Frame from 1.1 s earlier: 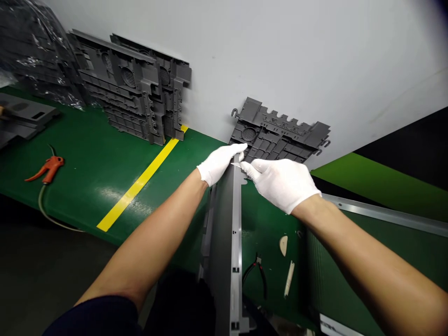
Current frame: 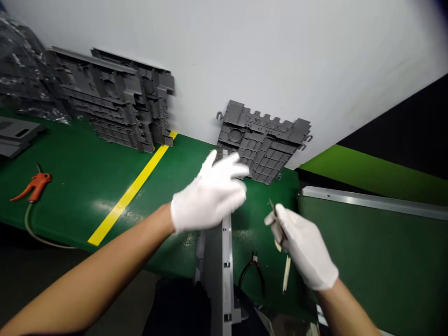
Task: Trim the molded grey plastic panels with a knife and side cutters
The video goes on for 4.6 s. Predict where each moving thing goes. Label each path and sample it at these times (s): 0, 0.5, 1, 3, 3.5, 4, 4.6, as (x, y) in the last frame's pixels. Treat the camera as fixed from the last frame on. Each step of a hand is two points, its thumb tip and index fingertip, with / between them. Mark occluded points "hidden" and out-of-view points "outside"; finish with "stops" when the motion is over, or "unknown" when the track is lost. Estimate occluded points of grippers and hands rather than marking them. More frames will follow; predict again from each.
grey molded plastic panel: (218, 257) (230, 197) (244, 241) (234, 247) (237, 246) (235, 242) (231, 237)
metal utility knife: (277, 218) (298, 250) (303, 169) hidden hidden (270, 255) (233, 163)
right hand: (278, 209)/(270, 227) (302, 253)/(285, 268) (268, 185)/(289, 198) unknown

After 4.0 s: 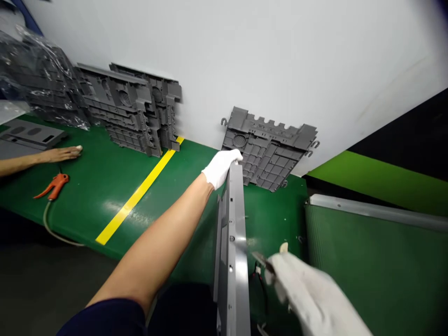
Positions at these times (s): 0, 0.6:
metal utility knife: (265, 262) (233, 168)
right hand: (265, 242)/(274, 271) (233, 169)/(251, 178)

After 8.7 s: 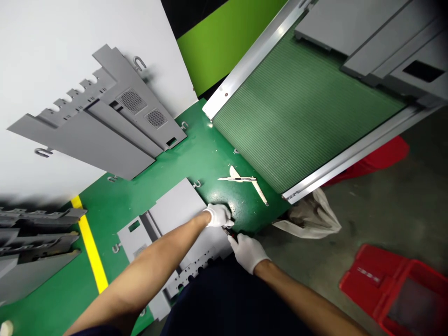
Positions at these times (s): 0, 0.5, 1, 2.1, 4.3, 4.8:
grey plastic panel with vents: (175, 245) (174, 250) (167, 240) (167, 235) (165, 232) (167, 238)
side cutters: (230, 233) hidden hidden (196, 196) (257, 232) (241, 217)
grey plastic hook-shaped sprue: (232, 217) (233, 220) (273, 222) hidden hidden hidden
left hand: (237, 225)/(226, 225) (238, 225)/(231, 225) (279, 225)/(272, 226) (181, 178)/(183, 185) (208, 242)/(209, 228) unknown

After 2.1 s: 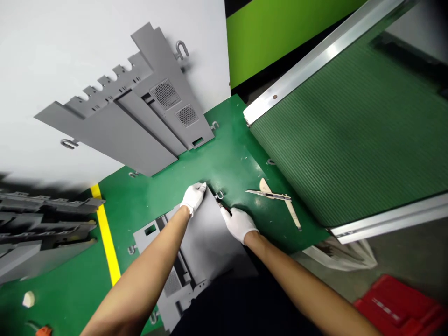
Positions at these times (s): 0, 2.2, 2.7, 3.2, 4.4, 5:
grey plastic panel with vents: (193, 252) (190, 248) (188, 249) (186, 249) (186, 248) (193, 265)
side cutters: (221, 206) (288, 259) (273, 241) (256, 246) (255, 246) (253, 242)
grey plastic hook-shaped sprue: (132, 249) hidden hidden (248, 230) stops
grey plastic hook-shaped sprue: (154, 317) hidden hidden (203, 183) stops
left hand: (207, 183)/(207, 191) (234, 264)/(233, 245) unknown
right hand: (223, 208)/(229, 218) (292, 258)/(286, 275) (278, 247)/(275, 263) (262, 252)/(268, 263) (256, 252)/(264, 260) unknown

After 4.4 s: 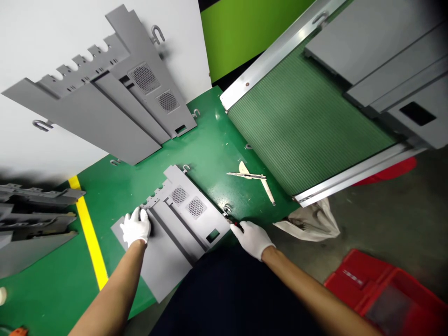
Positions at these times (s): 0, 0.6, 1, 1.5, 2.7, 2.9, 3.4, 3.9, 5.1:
grey plastic panel with vents: (170, 231) (172, 233) (175, 224) (175, 224) (175, 224) (177, 233) (172, 229) (169, 226) (165, 221)
side cutters: (233, 221) (232, 218) (231, 217) (229, 215) (238, 214) (239, 213) (191, 180) (188, 178) (185, 177)
grey plastic hook-shaped sprue: (227, 208) (227, 208) (230, 205) (221, 197) (277, 204) hidden hidden hidden hidden
left hand: (143, 209)/(138, 208) (213, 199)/(211, 198) (236, 212)/(225, 212) (228, 199)/(221, 208) (280, 204)/(275, 199) (193, 161)/(190, 160) (167, 169)/(165, 169) stops

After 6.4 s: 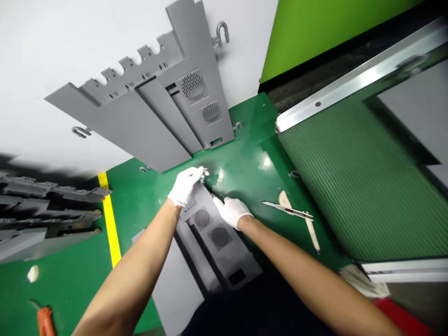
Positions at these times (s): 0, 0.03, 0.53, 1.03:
grey plastic panel with vents: (196, 254) (196, 254) (196, 254) (225, 261)
side cutters: (212, 194) (212, 194) (244, 222) (282, 256)
grey plastic hook-shaped sprue: (204, 174) (201, 173) (340, 278) hidden
left hand: (203, 169)/(205, 176) (200, 167)/(204, 175) (347, 286)/(332, 287) (214, 182)/(199, 187)
right hand: (216, 198)/(224, 207) (216, 197)/(224, 207) (286, 267)/(280, 277) (284, 262)/(288, 263)

